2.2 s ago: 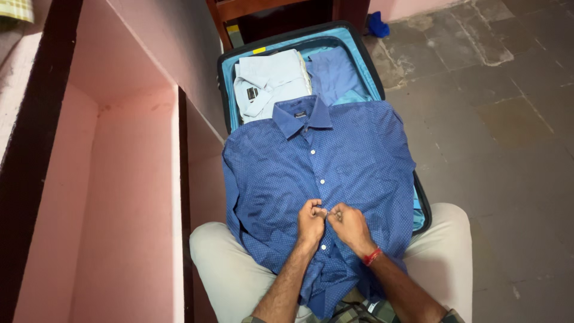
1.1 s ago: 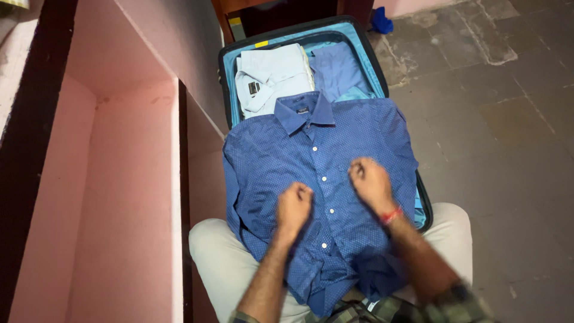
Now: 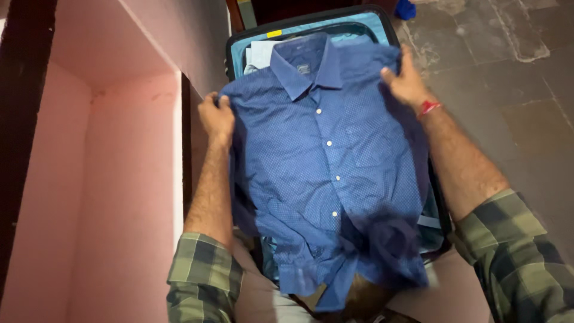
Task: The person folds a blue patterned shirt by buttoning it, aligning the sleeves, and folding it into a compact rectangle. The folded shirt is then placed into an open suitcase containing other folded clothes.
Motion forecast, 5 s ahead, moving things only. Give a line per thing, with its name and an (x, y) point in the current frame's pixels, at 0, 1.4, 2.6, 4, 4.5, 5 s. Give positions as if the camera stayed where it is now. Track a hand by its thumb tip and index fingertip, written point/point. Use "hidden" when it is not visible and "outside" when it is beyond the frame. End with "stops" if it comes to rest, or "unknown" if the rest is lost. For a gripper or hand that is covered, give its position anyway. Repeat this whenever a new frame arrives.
blue patterned button-up shirt: (330, 169) (325, 183) (324, 176) stops
left hand: (224, 94)/(217, 94) (271, 301)/(267, 284) (338, 207)/(338, 204) stops
right hand: (382, 70)/(401, 47) (383, 313)/(375, 274) (347, 212)/(349, 208) (345, 210)/(348, 204) stops

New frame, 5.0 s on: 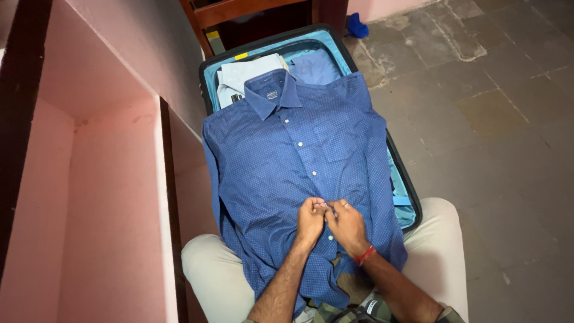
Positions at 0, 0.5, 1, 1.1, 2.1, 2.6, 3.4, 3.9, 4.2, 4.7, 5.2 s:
blue patterned button-up shirt: (306, 177) (306, 177) (306, 178) (306, 178) (306, 178) (306, 179) (306, 177) (315, 180) (311, 178) (302, 151) (305, 150)
left hand: (323, 205)/(325, 203) (324, 201)/(326, 206) (322, 202)/(321, 199) (321, 203)/(320, 199) (318, 205)/(311, 198) (320, 205)/(314, 198) (289, 189)/(286, 188) (228, 146)/(202, 143) (215, 135)/(206, 135) (216, 110)/(198, 103) (322, 203)/(319, 193)
right hand: (327, 209)/(329, 205) (325, 212)/(329, 211) (324, 213)/(328, 208) (324, 213)/(328, 207) (324, 211)/(326, 207) (329, 206)/(331, 207) (352, 165)/(353, 160) (360, 106)/(359, 89) (355, 101)/(360, 94) (332, 79)/(330, 60) (324, 207)/(326, 194)

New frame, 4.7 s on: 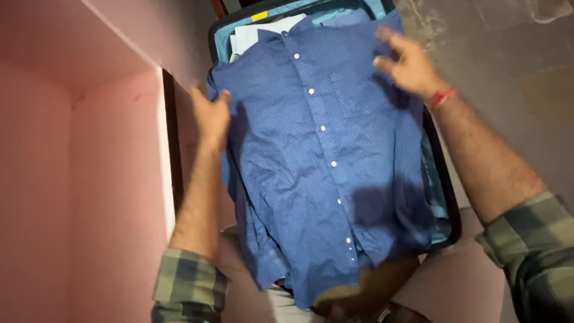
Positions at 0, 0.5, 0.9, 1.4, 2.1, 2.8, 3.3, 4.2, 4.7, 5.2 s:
left hand: (223, 88)/(201, 77) (340, 211)/(337, 198) (340, 208)/(337, 198) (338, 203)/(335, 201) (340, 199)/(340, 198) (340, 196)/(341, 196) (340, 197)/(343, 199) (338, 198)/(341, 199) (339, 196)/(339, 194) (336, 196)/(335, 190)
right hand: (374, 59)/(375, 31) (343, 216)/(346, 202) (345, 210)/(348, 199) (347, 207)/(351, 198) (349, 208)/(351, 202) (349, 211)/(352, 203) (349, 212)/(349, 204) (349, 213)/(347, 205) (344, 212)/(347, 204) (344, 216)/(346, 208)

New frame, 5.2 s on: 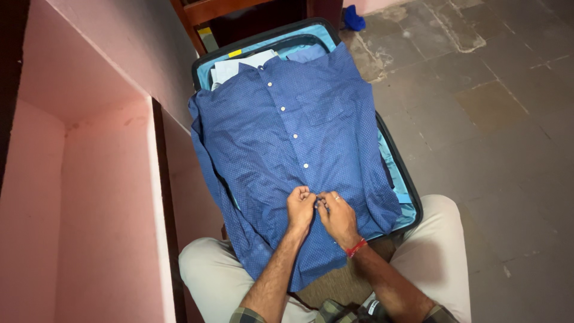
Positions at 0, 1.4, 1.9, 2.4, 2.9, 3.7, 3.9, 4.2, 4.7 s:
blue patterned button-up shirt: (296, 158) (296, 157) (295, 159) (297, 158) (298, 159) (299, 158) (296, 146) (291, 142) (290, 143)
left hand: (314, 193)/(312, 189) (314, 193)/(306, 186) (306, 243)/(288, 225) (276, 237)/(268, 236) (324, 237)/(312, 225) (239, 183)/(231, 183) (224, 158)/(220, 162) (257, 173)/(240, 165) (311, 191)/(306, 185)
right hand: (320, 203)/(320, 197) (321, 197)/(322, 195) (367, 203)/(380, 180) (403, 174)/(407, 172) (341, 227)/(348, 210) (366, 142)/(368, 141) (370, 108)/(369, 109) (341, 150)/(346, 130) (323, 193)/(329, 179)

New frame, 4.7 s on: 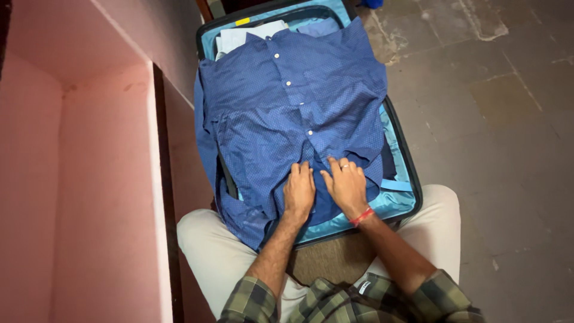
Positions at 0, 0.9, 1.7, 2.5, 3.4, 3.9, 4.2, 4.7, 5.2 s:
left hand: (311, 170)/(306, 163) (318, 173)/(318, 171) (320, 175)/(321, 176) (318, 175)/(320, 174) (318, 171)/(317, 175) (318, 173)/(315, 174) (318, 175)/(316, 174) (321, 176)/(316, 170) (279, 183)/(266, 173)
right hand: (323, 173)/(330, 159) (325, 174)/(329, 171) (324, 177)/(328, 173) (324, 177)/(324, 173) (319, 181)/(323, 179) (319, 180)/(325, 178) (319, 180)/(325, 179) (328, 178)/(327, 177) (378, 172)/(404, 155)

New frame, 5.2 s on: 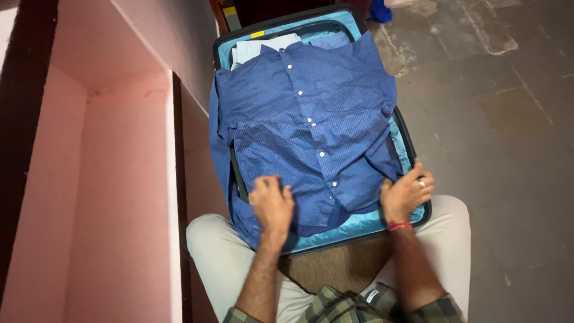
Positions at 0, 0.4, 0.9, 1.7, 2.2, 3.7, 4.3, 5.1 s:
blue patterned button-up shirt: (307, 131) (313, 136) (314, 149) (316, 168) (316, 168) (341, 177) (389, 132) (345, 170)
left hand: (289, 188)/(276, 178) (263, 204)/(250, 204) (279, 207)/(256, 193) (275, 271)/(268, 246) (345, 256)/(323, 220) (230, 182)/(225, 177) (362, 173)/(369, 175) (286, 192)/(304, 190)
right hand: (387, 180)/(412, 164) (432, 167)/(439, 162) (428, 206)/(429, 191) (412, 223)/(421, 196) (393, 107)/(409, 105) (472, 92)/(455, 80) (278, 71)/(280, 60) (328, 157)/(330, 152)

